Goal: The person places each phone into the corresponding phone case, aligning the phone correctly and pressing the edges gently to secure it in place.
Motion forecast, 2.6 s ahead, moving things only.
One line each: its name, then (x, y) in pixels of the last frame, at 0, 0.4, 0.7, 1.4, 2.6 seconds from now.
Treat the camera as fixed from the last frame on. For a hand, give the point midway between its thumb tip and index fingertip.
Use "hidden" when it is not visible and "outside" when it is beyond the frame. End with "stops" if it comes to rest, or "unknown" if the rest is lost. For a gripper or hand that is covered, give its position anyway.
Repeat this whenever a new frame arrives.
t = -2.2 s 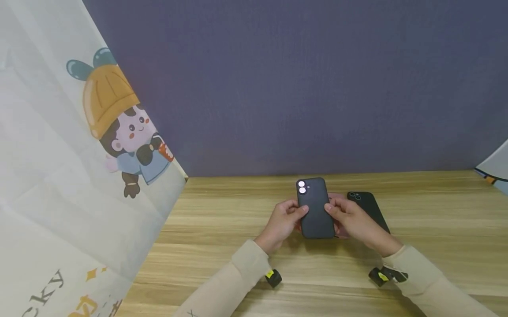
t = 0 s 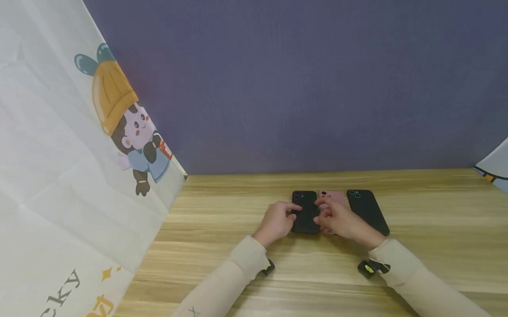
left hand: (302, 213) (303, 210) (304, 213) (306, 222) unknown

